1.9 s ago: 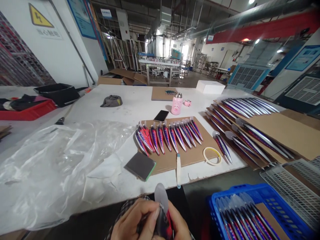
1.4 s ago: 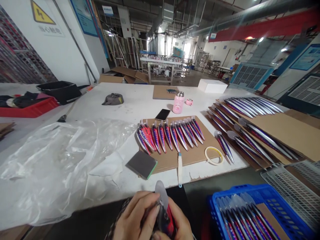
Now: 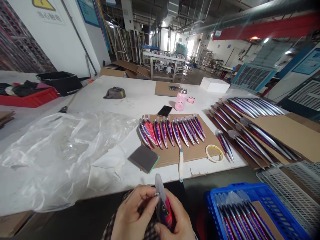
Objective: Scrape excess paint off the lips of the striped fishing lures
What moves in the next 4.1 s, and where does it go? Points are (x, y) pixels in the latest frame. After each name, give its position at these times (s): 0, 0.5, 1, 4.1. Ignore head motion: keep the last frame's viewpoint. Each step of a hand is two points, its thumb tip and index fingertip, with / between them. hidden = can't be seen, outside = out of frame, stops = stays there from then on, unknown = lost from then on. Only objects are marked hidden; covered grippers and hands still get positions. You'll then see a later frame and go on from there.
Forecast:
purple and red striped fishing lure: (164, 209) (164, 211) (164, 213) (267, 221)
left hand: (155, 198)/(156, 195) (155, 197)/(156, 197) (155, 200)/(156, 201) (158, 227)/(156, 227)
right hand: (157, 227)/(162, 191) (160, 232)/(160, 194) (162, 234)/(161, 195) (245, 196)/(247, 187)

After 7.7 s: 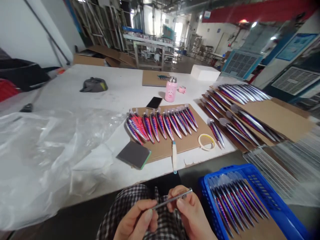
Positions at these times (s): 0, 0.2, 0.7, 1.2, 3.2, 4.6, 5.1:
purple and red striped fishing lure: (217, 133) (217, 133) (217, 133) (217, 133) (217, 133) (223, 127) (229, 152)
slim metal utility knife: (170, 199) (160, 212) (161, 218) (160, 222) (159, 212) hidden (217, 162)
right hand: (181, 201)/(174, 196) (176, 217)/(166, 210) (166, 230)/outside outside (162, 231)/(154, 231) (218, 136)/(220, 133) (217, 157)/(205, 164)

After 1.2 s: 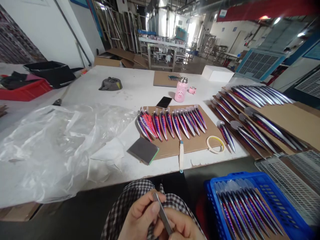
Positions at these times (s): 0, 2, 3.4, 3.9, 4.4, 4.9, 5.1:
purple and red striped fishing lure: (226, 137) (226, 137) (237, 129) (248, 155) (152, 193) (127, 189) (134, 181)
slim metal utility knife: (165, 217) (163, 207) hidden (232, 167) (214, 182) (192, 201) (182, 210)
right hand: outside/(156, 235) (166, 225)/(158, 224) (228, 139)/(230, 136) (226, 160)/(212, 166) unknown

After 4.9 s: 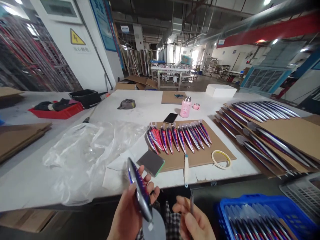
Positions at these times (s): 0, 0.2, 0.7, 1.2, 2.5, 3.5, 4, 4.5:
purple and red striped fishing lure: (139, 189) (145, 182) (148, 185) (159, 179) (154, 197) (140, 164) (133, 171) (133, 170)
slim metal utility knife: (196, 214) (186, 222) (180, 224) (186, 209) (194, 202) (169, 215) (164, 214) (158, 213)
left hand: (135, 180)/(141, 168) (145, 175)/(145, 163) (149, 176)/(149, 166) (165, 203)/(157, 183) (158, 207)/(155, 189) (142, 166)/(147, 162) (135, 171)/(141, 172) (133, 170)/(142, 173)

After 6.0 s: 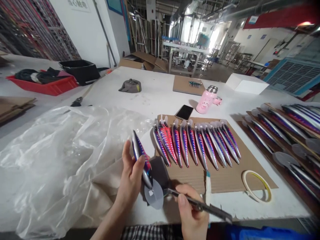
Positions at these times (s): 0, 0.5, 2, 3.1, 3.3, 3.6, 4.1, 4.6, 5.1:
purple and red striped fishing lure: (140, 172) (142, 160) stops
slim metal utility knife: (200, 205) (175, 212) (189, 188) (165, 210) stops
right hand: (179, 194)/(175, 195) (168, 202)/(164, 203) (171, 189)/(172, 184) (165, 198)/(160, 200) stops

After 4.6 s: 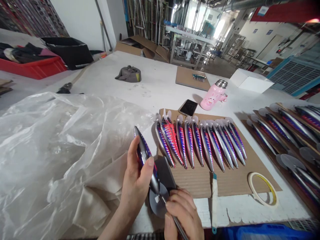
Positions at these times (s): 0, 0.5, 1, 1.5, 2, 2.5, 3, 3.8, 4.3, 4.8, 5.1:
slim metal utility knife: (177, 222) (176, 222) (176, 223) (176, 224) (177, 226) (179, 227) (175, 226) (176, 227) (175, 230) (178, 233) (179, 232)
right hand: (173, 208)/(165, 210) (172, 209)/(165, 210) (173, 208)/(165, 209) (170, 210)/(162, 212) (170, 211)/(162, 212) (174, 214)/(165, 217) (171, 211)/(162, 215) (173, 211)/(163, 214) (170, 210)/(162, 216) (175, 216)/(166, 219) (174, 219)/(166, 219)

